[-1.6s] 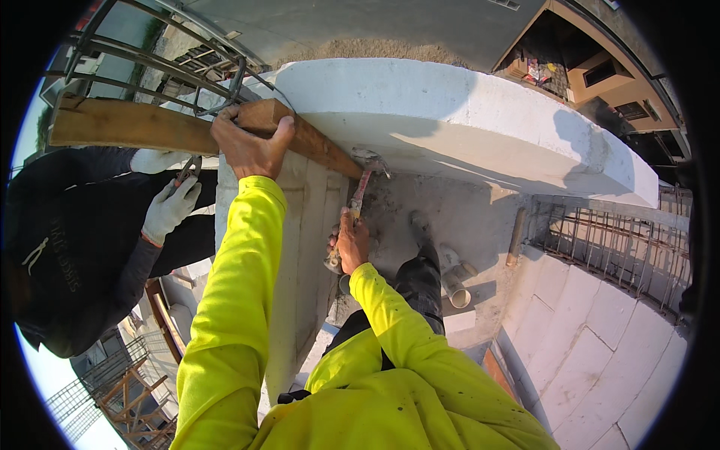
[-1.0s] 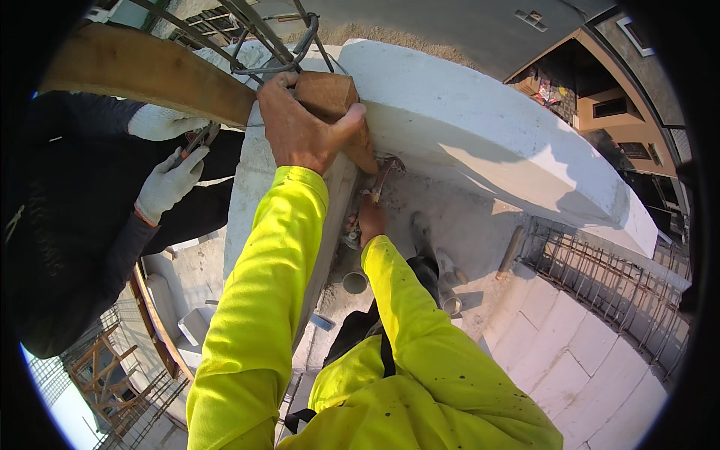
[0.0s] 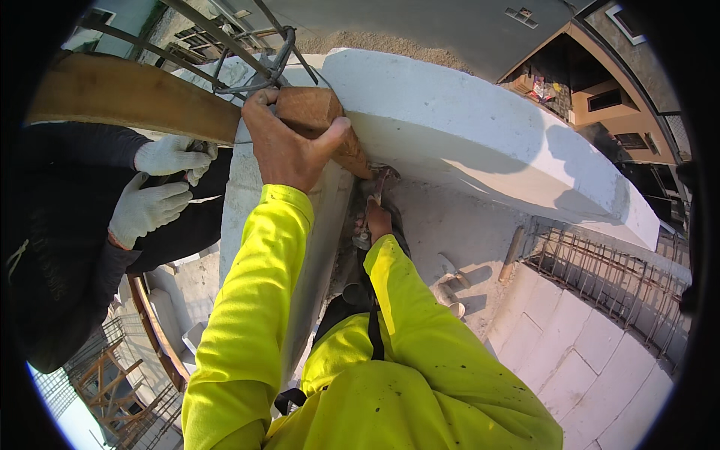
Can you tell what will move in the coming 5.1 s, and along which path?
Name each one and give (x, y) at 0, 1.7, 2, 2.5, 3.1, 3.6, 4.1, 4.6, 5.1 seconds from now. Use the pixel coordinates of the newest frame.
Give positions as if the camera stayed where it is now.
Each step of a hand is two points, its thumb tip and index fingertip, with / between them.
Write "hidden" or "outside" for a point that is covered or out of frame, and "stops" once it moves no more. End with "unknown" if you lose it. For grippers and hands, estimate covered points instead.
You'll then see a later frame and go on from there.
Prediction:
claw hammer with red and yellow handle: (376, 196) (375, 212) (376, 210) (429, 241) (472, 130) (465, 111) (468, 99) hidden hidden
short brown wooden beam: (343, 144) (340, 142) (340, 137) (354, 107) (350, 137) stops
left hand: (345, 122)/(275, 96) (343, 119)/(279, 95) (347, 120)/(281, 96) (357, 118)/(295, 94) (350, 145)/(274, 108) (272, 324)/(223, 306) (287, 345)/(229, 328) (290, 348)/(232, 329) (298, 382)/(254, 377)
right hand: (368, 198)/(361, 207) (361, 209)/(352, 220) (366, 207)/(359, 219) (430, 268)/(436, 270) (506, 157)/(518, 128) (502, 124)/(503, 95) (499, 102)/(500, 74) (354, 120)/(306, 60) (329, 106)/(301, 49)

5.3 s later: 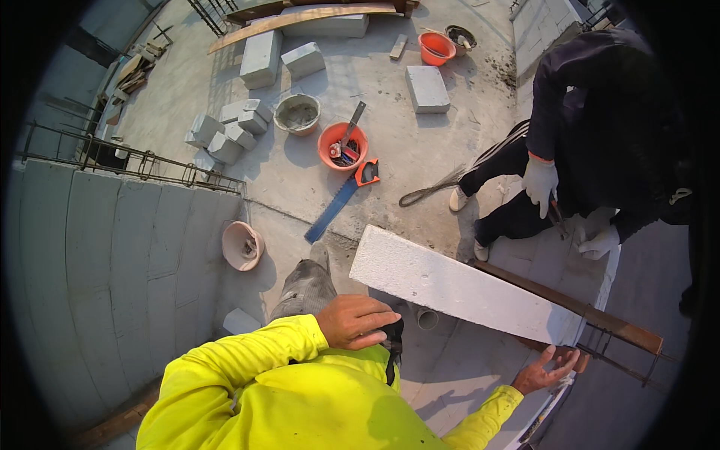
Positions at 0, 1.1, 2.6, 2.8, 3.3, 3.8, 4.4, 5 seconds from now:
claw hammer with red and yellow handle: hidden hidden hidden hidden (545, 411) (545, 411) (549, 404) (434, 358)
small bunch of steel nails: hidden hidden (304, 173) (290, 171) (319, 306) (407, 337) (454, 343) (458, 325)
left hand: (381, 337)/(397, 314) (308, 180)/(311, 173) (302, 168)/(306, 172) (287, 170)/(286, 177) (314, 308)/(311, 303) (403, 336)/(402, 331) (453, 344)/(450, 337) (457, 327)/(451, 323)
right hand: (554, 347)/(577, 350) (377, 157)/(377, 159) (306, 179)/(303, 182) (279, 192)/(273, 194) (345, 360)/(342, 356) (514, 437)/(525, 440) (533, 411)/(537, 417) (429, 357)/(422, 355)

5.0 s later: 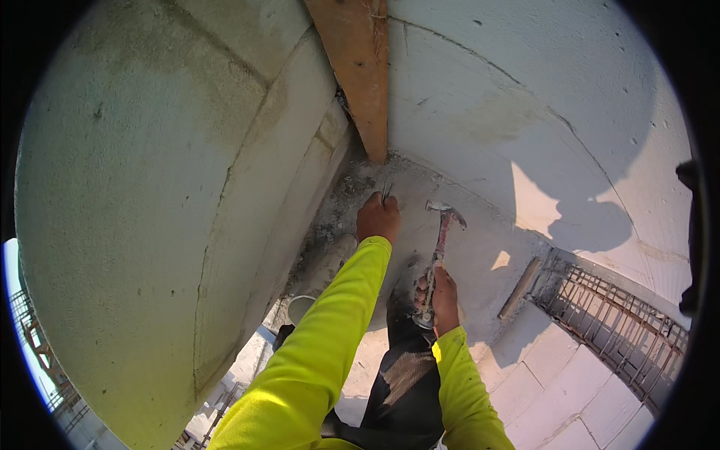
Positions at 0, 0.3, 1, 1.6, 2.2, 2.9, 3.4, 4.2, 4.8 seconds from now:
claw hammer with red and yellow handle: (435, 262) (405, 228) (374, 182) (374, 172) (383, 189) (425, 215) (382, 163) (379, 164) (374, 165)
short brown wooden beam: (360, 62) (360, 62) (360, 62) (360, 62) (360, 62) (370, 136) (347, 130) (344, 129) (336, 122)
small bunch of steel nails: (387, 192) (406, 236) (381, 277) (386, 257) (374, 222) (367, 163) (345, 186) stops
left hand: (389, 198)/(383, 205) (407, 242)/(409, 243) (380, 281)/(377, 287) (384, 262)/(387, 269) (381, 224)/(380, 223) (389, 165)/(362, 158) (368, 180)/(345, 175) stops
right hand: (437, 262)/(429, 275) (402, 250)/(408, 238) (370, 195)/(378, 185) (368, 183)/(378, 176) (384, 204)/(391, 200) (421, 228)/(425, 224) (382, 177)/(389, 170) (379, 176)/(387, 170) (376, 180)/(383, 174)

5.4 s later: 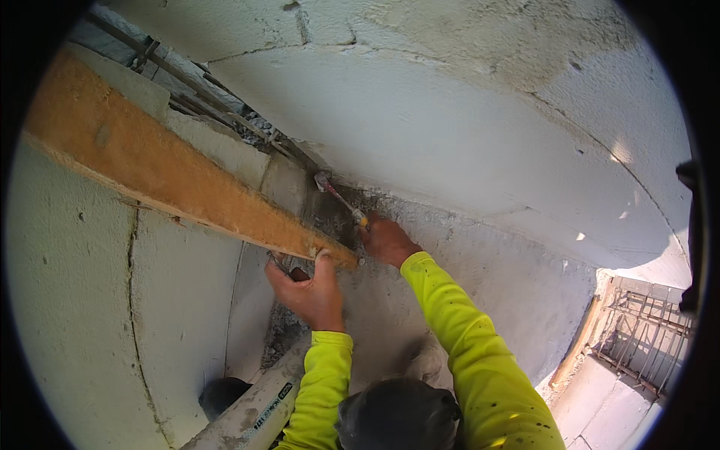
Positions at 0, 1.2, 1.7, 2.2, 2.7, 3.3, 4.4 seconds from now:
claw hammer with red and yellow handle: (352, 209) (348, 206) (418, 263) (393, 256) (426, 263) hidden (410, 281)
short brown wooden beam: (158, 166) (165, 165) (189, 135) (173, 175) (168, 174) (159, 181) (209, 114)
small bunch of steel nails: (280, 262) (281, 262) (282, 225) (271, 252) (273, 266) (274, 275) (277, 181)
left hand: (320, 249)/(288, 244) (320, 250)/(287, 246) (324, 212)/(289, 208) (310, 236)/(279, 235) (312, 251)/(278, 250) (306, 257)/(280, 259) (309, 169)/(297, 186)
right hand: (358, 232)/(370, 221) (359, 227)/(369, 218) (416, 285)/(425, 279) (393, 275)/(401, 274) (427, 282)/(434, 268) (355, 239)/(353, 220) (398, 302)/(395, 298)

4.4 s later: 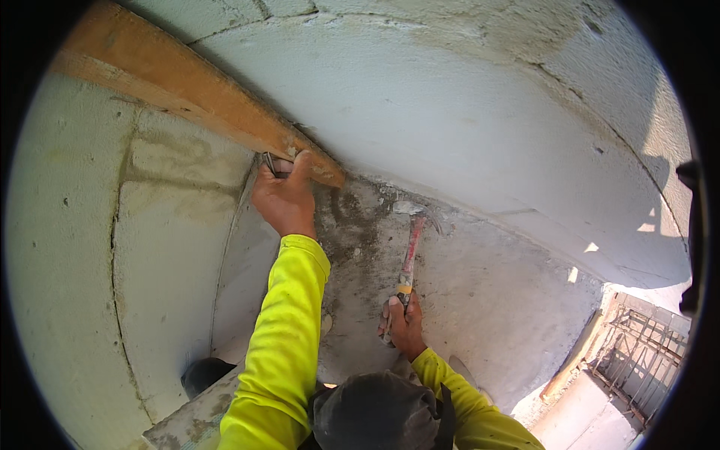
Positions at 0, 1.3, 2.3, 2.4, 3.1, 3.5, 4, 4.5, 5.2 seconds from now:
claw hammer with red and yellow handle: (406, 276) (367, 232) (375, 228) (376, 228) (385, 224) (381, 229) (377, 228) (378, 225) (395, 261)
short brown wooden beam: (197, 96) (279, 154) stops
small bunch of steel nails: (270, 164) (313, 213) hidden hidden hidden hidden hidden hidden hidden
left hand: (304, 153)/(291, 169) (327, 212)/(335, 216) (337, 204)/(337, 200) (338, 202)/(337, 199) (317, 194)/(314, 189) (328, 195)/(330, 187) (349, 207)/(352, 201) (354, 186)/(356, 181) (346, 178)/(350, 175)
right hand: (391, 296)/(389, 292) (357, 257)/(362, 255) (369, 254)/(374, 253) (371, 253)/(376, 253) (379, 251)/(386, 250) (373, 253)/(378, 252) (372, 252)/(376, 248) (375, 251)/(380, 249) (380, 277)/(384, 275)

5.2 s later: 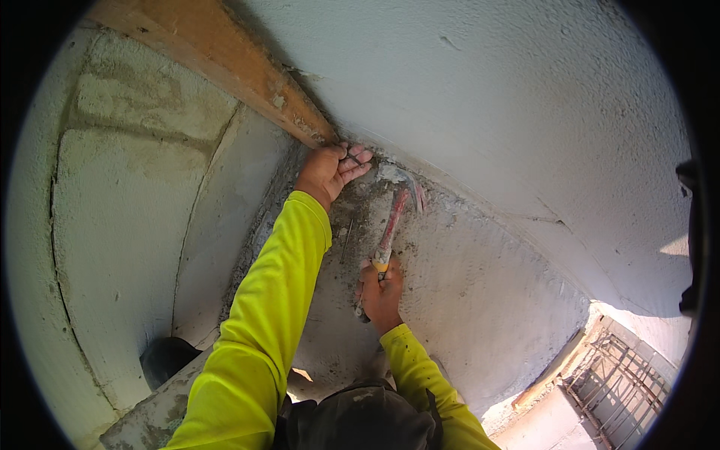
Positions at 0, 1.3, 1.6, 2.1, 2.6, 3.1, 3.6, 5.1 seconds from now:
claw hammer with red and yellow handle: (385, 246) (410, 254) (389, 233) (371, 238) (354, 229) (396, 252) (361, 221) (371, 217)
short brown wooden beam: (225, 65) (225, 65) (225, 65) (225, 65) (193, 44) (198, 38) (201, 32) (208, 37)
left hand: (343, 146)/(348, 144) (338, 142)/(343, 141) (338, 142)/(343, 141) (331, 144)/(338, 156) (311, 110)/(304, 112) (310, 110)/(301, 109) (312, 106)/(300, 108) (317, 104)/(301, 108)
right hand: (366, 262)/(370, 260) (368, 243)/(375, 246) (361, 242)/(367, 243) (352, 254)/(356, 255) (338, 241)/(341, 243) (365, 250)/(363, 250) (348, 236)/(352, 243) (363, 228)/(361, 236)

